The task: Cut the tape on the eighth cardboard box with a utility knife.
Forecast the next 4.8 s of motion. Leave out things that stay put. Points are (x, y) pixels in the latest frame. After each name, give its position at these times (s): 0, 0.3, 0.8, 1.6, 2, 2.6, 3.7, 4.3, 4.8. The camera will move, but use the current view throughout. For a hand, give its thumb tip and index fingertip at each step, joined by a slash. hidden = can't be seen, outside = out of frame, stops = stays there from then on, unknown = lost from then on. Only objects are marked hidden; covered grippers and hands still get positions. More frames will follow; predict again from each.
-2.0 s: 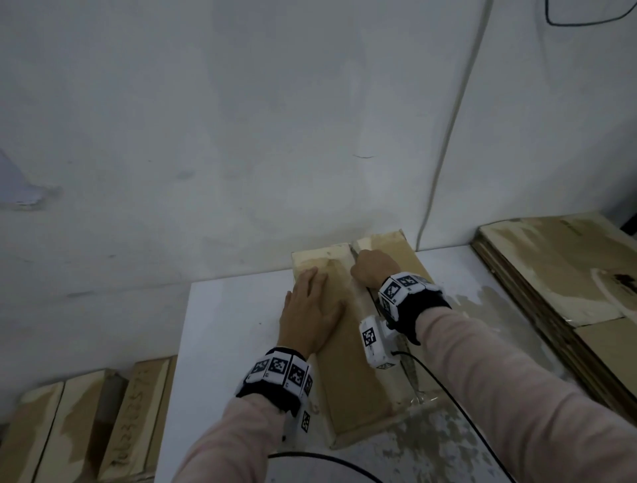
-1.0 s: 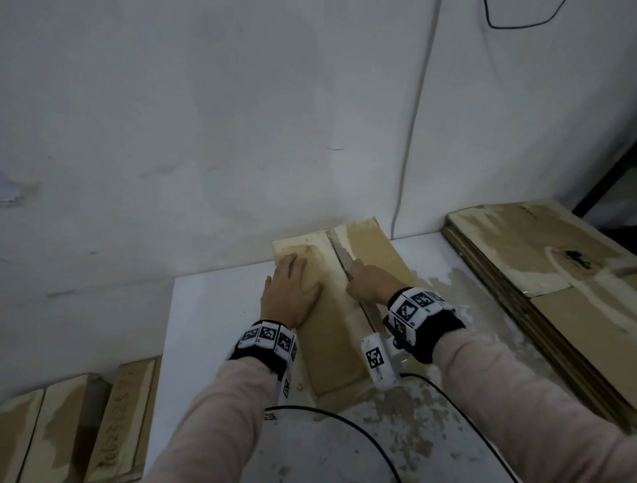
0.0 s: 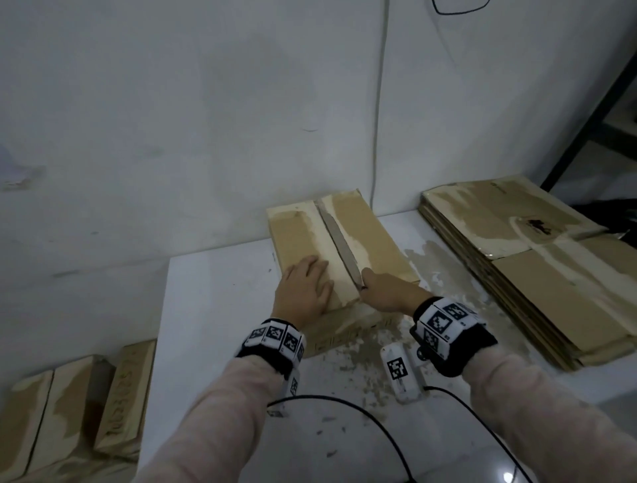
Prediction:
cardboard box with white labels: (338, 264) (343, 262) (343, 265) (352, 268) (351, 265) (352, 265) (369, 281) (362, 266) (366, 272)
blue-handled utility knife: (362, 287) (373, 298) (380, 304) (372, 317) (375, 309) (384, 293) (361, 293) (410, 259) (422, 282)
left hand: (331, 280)/(325, 264) (332, 281)/(326, 263) (332, 279)/(325, 262) (331, 304)/(317, 307) (321, 312)/(317, 305) (328, 306)/(317, 306) (264, 279)/(287, 253) (294, 280)/(323, 269) (395, 313)/(369, 308)
right hand: (362, 292)/(365, 290) (374, 301)/(380, 303) (382, 308)/(388, 312) (372, 316)/(382, 327) (372, 307)/(382, 315) (390, 295)/(399, 304) (360, 295)/(368, 305) (410, 261)/(419, 274) (415, 281)/(422, 299)

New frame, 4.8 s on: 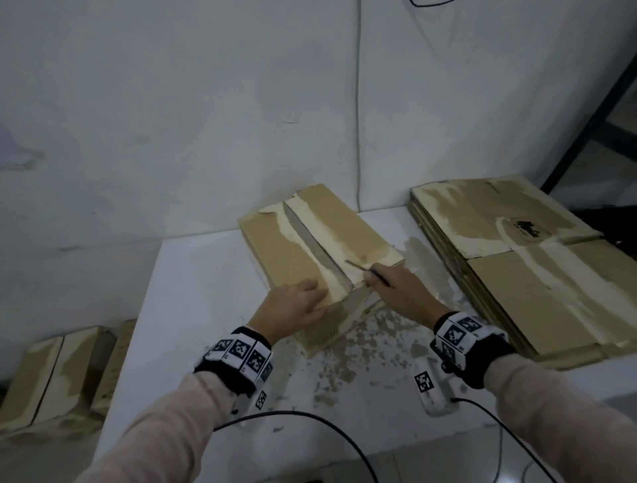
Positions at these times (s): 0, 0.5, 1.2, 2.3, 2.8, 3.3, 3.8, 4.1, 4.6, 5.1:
cardboard box with white labels: (318, 259) (323, 261) (323, 263) (323, 263) (323, 262) (325, 264) (326, 263) (334, 264) (332, 259) (335, 258)
blue-handled utility knife: (372, 272) (361, 311) (375, 293) (372, 297) (359, 297) (352, 292) (347, 297) (352, 306) (362, 302) (353, 317)
left hand: (337, 300)/(323, 295) (320, 306)/(315, 302) (305, 320)/(315, 304) (314, 307)/(314, 303) (306, 323)/(316, 307) (310, 311)/(318, 302) (319, 303)/(316, 306) (320, 309)/(315, 309) (317, 303)/(316, 297) (321, 302)/(320, 293)
right hand: (365, 271)/(372, 289) (352, 308)/(364, 315) (376, 281)/(387, 306) (373, 293)/(385, 301) (363, 302)/(356, 308) (363, 294)/(354, 302) (347, 292)/(352, 306) (352, 296)/(361, 319) (368, 294)/(372, 315) (350, 312)/(358, 319)

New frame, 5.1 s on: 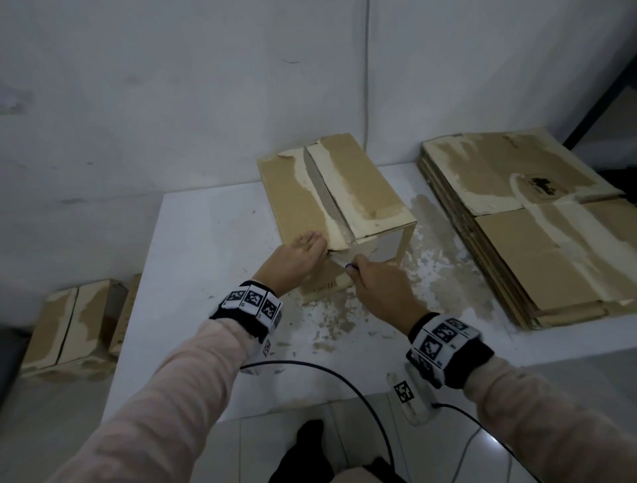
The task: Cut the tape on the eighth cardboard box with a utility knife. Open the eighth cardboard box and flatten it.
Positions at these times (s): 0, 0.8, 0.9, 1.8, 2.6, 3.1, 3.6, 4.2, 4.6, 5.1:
cardboard box with white labels: (336, 209) (323, 218) (323, 218) (311, 211) (315, 212) (309, 211) (310, 219) (309, 222) (307, 223) (306, 218)
blue-handled utility knife: (351, 266) (428, 244) (420, 268) (406, 297) stops
left hand: (320, 253)/(321, 245) (278, 273)/(290, 249) (278, 269)/(293, 248) (282, 250)/(276, 225) (236, 242)/(230, 240) (237, 240)/(229, 223) (256, 230)/(267, 239) (286, 270)/(275, 262) (261, 244)/(243, 201) (252, 243)/(244, 202)
right hand: (350, 263)/(358, 271) (431, 248)/(433, 263) (424, 272)/(426, 282) (365, 200)/(366, 176) (366, 219)/(379, 206) (319, 209)/(332, 202) (343, 213)/(353, 229) (330, 176)/(335, 183) (295, 185)/(290, 146) (292, 120)/(286, 106)

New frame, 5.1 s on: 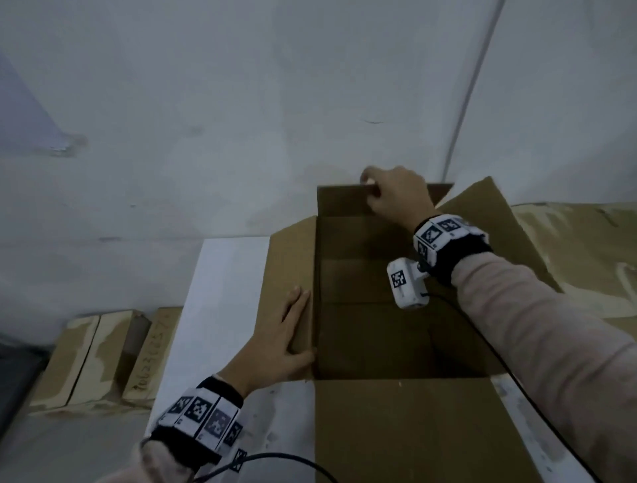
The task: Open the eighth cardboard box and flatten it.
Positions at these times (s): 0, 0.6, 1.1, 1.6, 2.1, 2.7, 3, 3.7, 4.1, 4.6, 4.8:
cardboard box with white labels: (383, 319) (388, 318) (384, 328) (410, 352) (462, 383) (338, 357) (346, 364) (357, 396) (363, 394) (377, 416) (362, 402)
left hand: (318, 350)/(307, 288) (319, 351)/(307, 291) (324, 354)/(306, 299) (344, 348)/(336, 304) (463, 429)/(430, 317) (246, 390)/(237, 377) (275, 390)/(216, 334) (382, 416)/(256, 350) (370, 410)/(262, 361) (385, 415)/(285, 349) (362, 438)/(281, 375)
right hand: (371, 193)/(364, 174) (370, 240)/(383, 196) (473, 219)/(488, 183) (545, 274)/(567, 269) (539, 248)/(546, 243) (414, 331)/(401, 338) (435, 314)/(434, 304) (378, 341)/(397, 283) (411, 336)/(419, 356) outside/(368, 441) (347, 459)/(359, 446)

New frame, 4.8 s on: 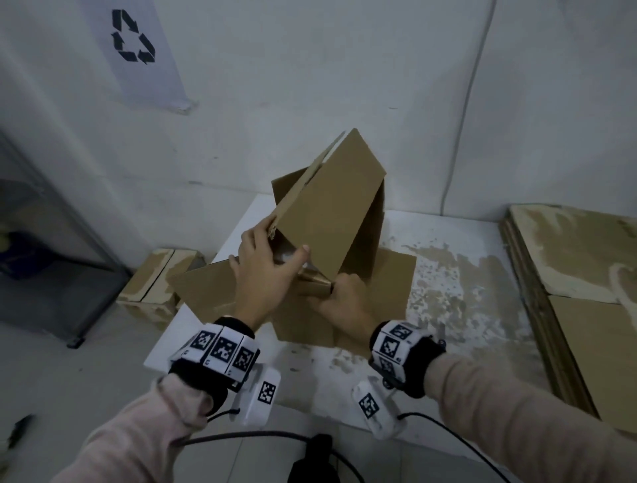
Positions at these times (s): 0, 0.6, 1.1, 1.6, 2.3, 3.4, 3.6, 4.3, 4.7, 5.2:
cardboard box with white labels: (318, 254) (313, 229) (325, 221) (338, 241) (343, 213) (348, 237) (351, 253) (338, 288) (349, 307) (623, 313)
left hand: (303, 244)/(271, 215) (297, 250)/(276, 225) (325, 208)/(324, 197) (270, 260)/(260, 245) (340, 241)/(336, 227) (325, 294)/(322, 277) (315, 311)/(306, 289) (274, 334)/(257, 308) (289, 315)/(291, 307) (449, 313)/(451, 296)
right hand: (304, 297)/(316, 302) (390, 203)/(406, 198) (358, 177)/(372, 180) (419, 252)/(428, 242) (376, 238)/(389, 227) (355, 296)/(355, 283) (379, 318)/(380, 301) (414, 369)/(442, 367) (470, 353)/(473, 366) outside

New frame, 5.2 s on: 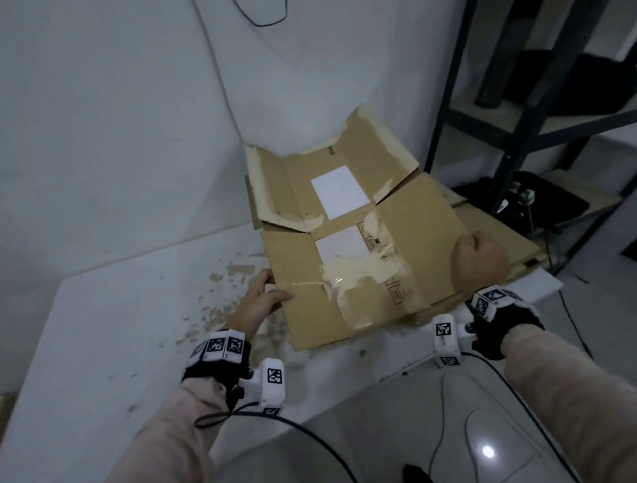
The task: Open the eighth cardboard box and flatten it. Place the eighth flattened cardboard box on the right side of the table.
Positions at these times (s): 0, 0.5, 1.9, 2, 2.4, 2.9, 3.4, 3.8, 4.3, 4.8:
cardboard box with white labels: (353, 234) (457, 213) (381, 228) (381, 228) hidden hidden hidden hidden hidden hidden
cardboard box with handwritten numbers: (29, 431) (29, 431) (29, 431) (29, 431) (29, 431) (29, 431) (29, 431) (29, 431) (64, 419) (13, 421)
left hand: (291, 292)/(287, 278) (388, 271)/(385, 264) (239, 394)/(229, 378) (190, 436)/(181, 418) outside outside outside outside (33, 452)/(31, 448) outside
right hand: (469, 243)/(471, 256) (515, 222)/(522, 220) (274, 276)/(269, 280) (225, 303)/(221, 309) (23, 423)/(12, 435) outside outside (4, 427)/(34, 408) (61, 440)/(99, 426) (14, 443)/(63, 424)

